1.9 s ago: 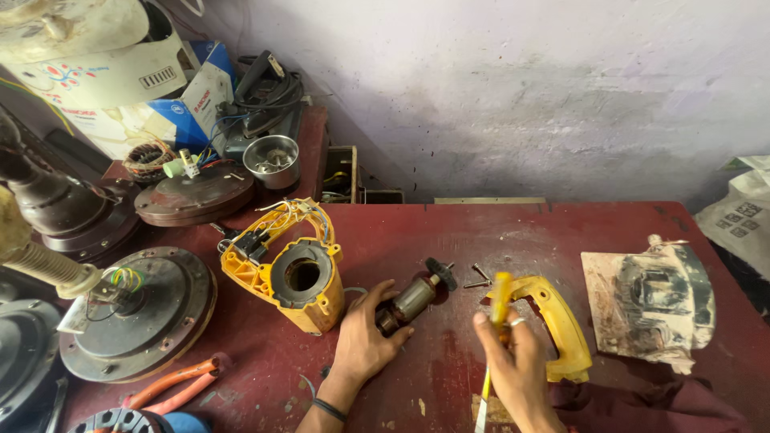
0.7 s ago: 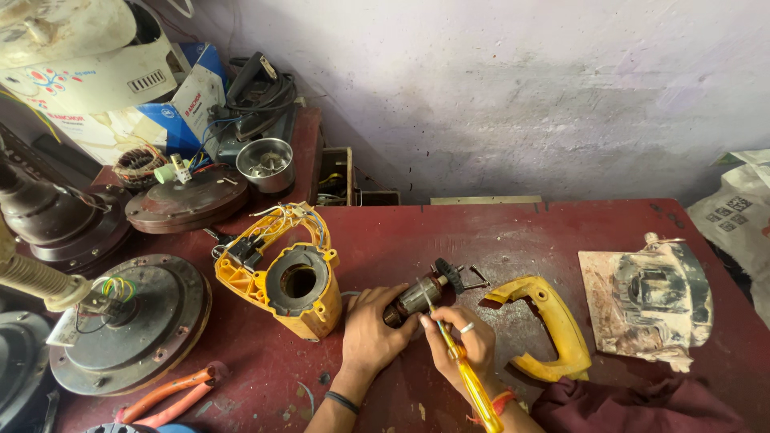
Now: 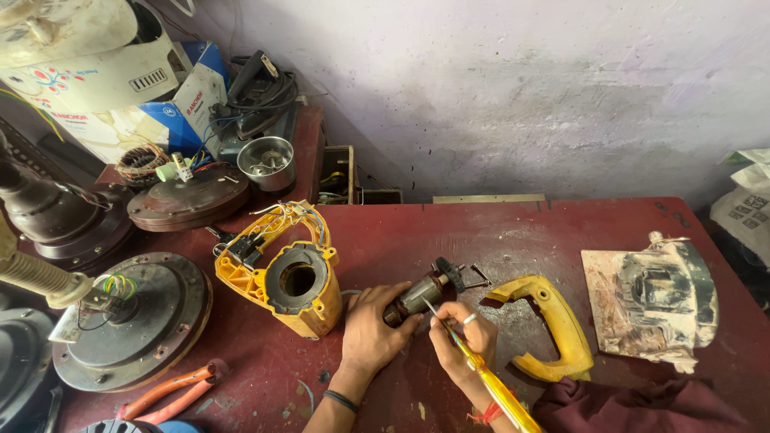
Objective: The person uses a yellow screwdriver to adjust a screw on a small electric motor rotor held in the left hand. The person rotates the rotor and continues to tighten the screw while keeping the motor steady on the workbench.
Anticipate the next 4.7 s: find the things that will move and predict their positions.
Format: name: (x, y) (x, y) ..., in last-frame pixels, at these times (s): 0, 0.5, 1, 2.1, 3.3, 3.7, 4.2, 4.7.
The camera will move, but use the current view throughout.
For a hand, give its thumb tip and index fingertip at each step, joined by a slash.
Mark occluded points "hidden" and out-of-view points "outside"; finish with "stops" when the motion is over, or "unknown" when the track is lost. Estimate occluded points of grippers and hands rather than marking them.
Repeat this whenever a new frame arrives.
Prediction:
yellow screwdriver: (478, 366) (476, 369) (487, 376) (494, 370) (506, 362) (493, 374) (491, 367) (479, 378)
right hand: (435, 318)/(437, 315) (434, 313)/(440, 310) (438, 311)/(441, 309) (434, 311)/(436, 317) (449, 305)/(450, 319) (438, 310)/(443, 319) (436, 310)/(439, 321) (426, 319)/(434, 327)

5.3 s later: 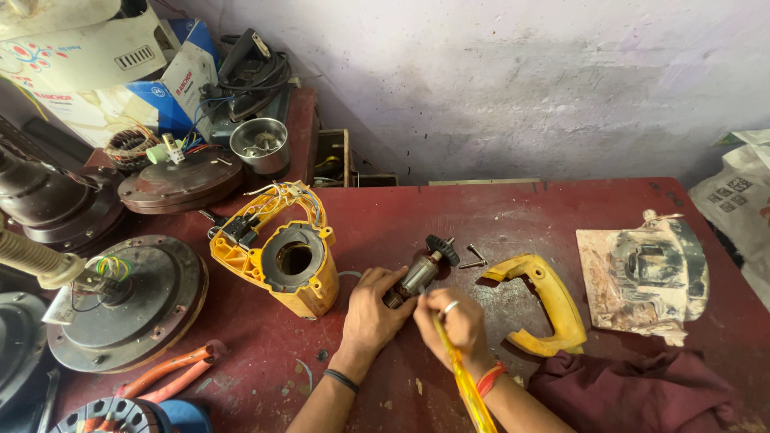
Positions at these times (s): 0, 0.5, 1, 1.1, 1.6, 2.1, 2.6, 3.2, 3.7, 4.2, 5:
yellow screwdriver: (461, 370) (460, 372) (458, 370) (481, 347) (477, 349) (462, 370) (453, 371) (463, 370) (489, 339) (480, 344) (483, 343)
right hand: (420, 301)/(428, 307) (417, 303)/(427, 314) (420, 300)/(430, 313) (438, 284)/(442, 293) (433, 287)/(440, 301) (422, 301)/(435, 314) (420, 300)/(432, 315) (423, 294)/(431, 307) (431, 284)/(434, 284) (426, 290)/(431, 288) (429, 287)/(430, 291)

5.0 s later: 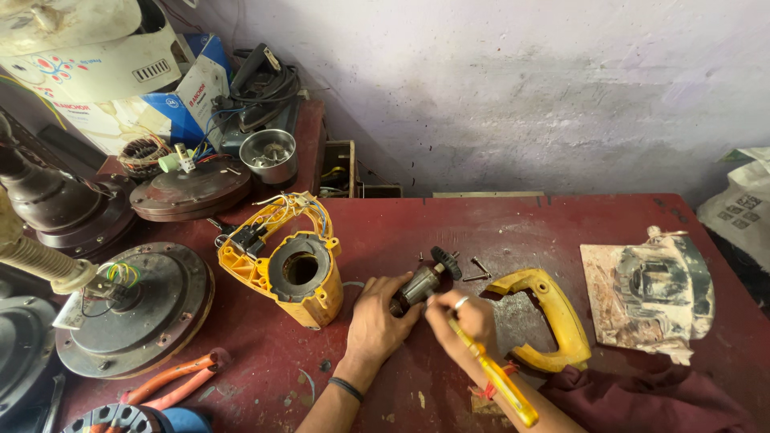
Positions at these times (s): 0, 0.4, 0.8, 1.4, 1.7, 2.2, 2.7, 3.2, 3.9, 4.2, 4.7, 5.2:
yellow screwdriver: (485, 361) (464, 378) (486, 360) (473, 372) (484, 361) (486, 361) (478, 369) (474, 372) (488, 351) (487, 352) (479, 366) (486, 362)
right hand: (430, 302)/(432, 307) (418, 311)/(429, 320) (436, 295)/(438, 305) (416, 314)/(427, 318) (430, 298)/(433, 300) (430, 298)/(436, 307) (421, 309)/(425, 315) (416, 312)/(420, 315) (436, 289)/(439, 285) (435, 290)/(439, 288) (421, 307)/(430, 312) (429, 302)/(431, 305)

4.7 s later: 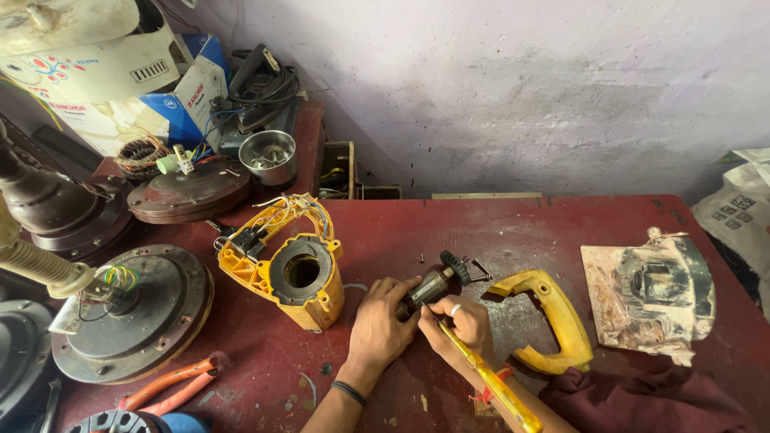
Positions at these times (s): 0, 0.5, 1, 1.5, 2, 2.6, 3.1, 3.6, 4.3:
yellow screwdriver: (482, 368) (490, 364) (465, 380) (501, 352) (482, 360) (489, 358) (486, 352) (481, 364) (491, 329)
metal motor rotor with black fan: (428, 287) (425, 288) (425, 287) (424, 288) (424, 286) (423, 285) (421, 284) (420, 284) (420, 268)
left hand: (419, 312)/(418, 277) (420, 311)/(415, 278) (418, 313)/(414, 282) (424, 312)/(414, 282) (416, 310)/(415, 280) (421, 308)/(408, 277) (418, 307)/(407, 273) (418, 306)/(407, 274) (420, 287)/(407, 258)
right hand: (424, 309)/(433, 314) (432, 304)/(434, 306) (422, 311)/(431, 319) (438, 294)/(441, 305) (417, 313)/(425, 315) (432, 304)/(435, 300) (427, 304)/(434, 304) (423, 307)/(427, 312) (433, 282)/(435, 289)

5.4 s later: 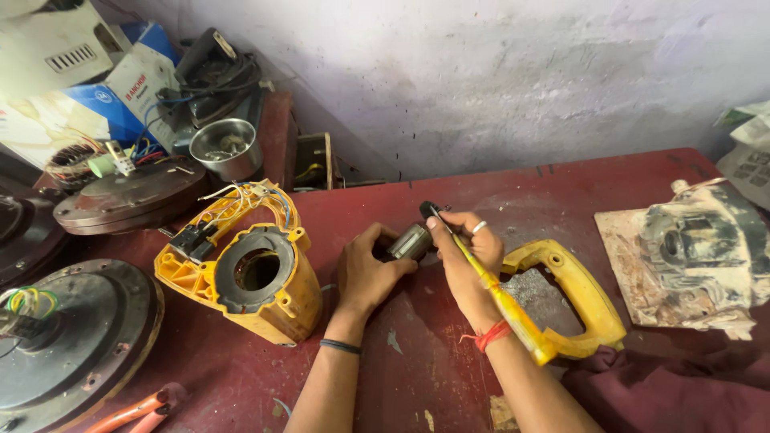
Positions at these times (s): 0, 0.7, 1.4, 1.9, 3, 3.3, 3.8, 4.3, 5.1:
yellow screwdriver: (493, 286) (537, 264) (537, 274) (541, 262) (515, 267) (512, 264) (508, 270) (514, 255) (510, 262)
left hand: (412, 264)/(396, 243) (418, 260)/(402, 237) (415, 263)/(398, 239) (421, 267)/(409, 237) (421, 261)/(412, 230) stops
right hand: (433, 223)/(436, 220) (443, 222)/(446, 233) (456, 234)/(456, 232) (455, 237)/(451, 230) (439, 242)/(438, 234) (435, 237)/(434, 232) (433, 246)/(430, 243) (426, 246)/(429, 247) (435, 234)/(437, 237)

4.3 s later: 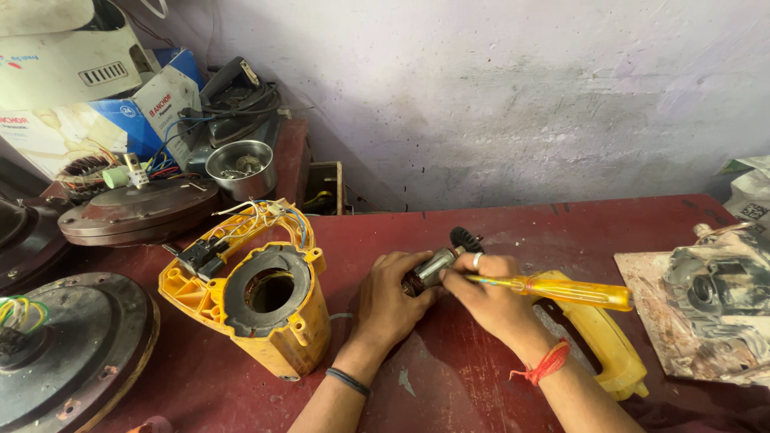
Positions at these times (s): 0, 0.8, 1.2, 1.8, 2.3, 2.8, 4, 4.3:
yellow screwdriver: (541, 287) (538, 296) (524, 309) (527, 307) (535, 303) (536, 305) (549, 303) (544, 303)
right hand: (442, 274)/(445, 275) (453, 262)/(455, 264) (442, 271)/(444, 268) (442, 275)/(442, 269) (444, 275)/(441, 271) (447, 273)/(447, 272) (461, 267)/(462, 262) (459, 268)/(459, 262)

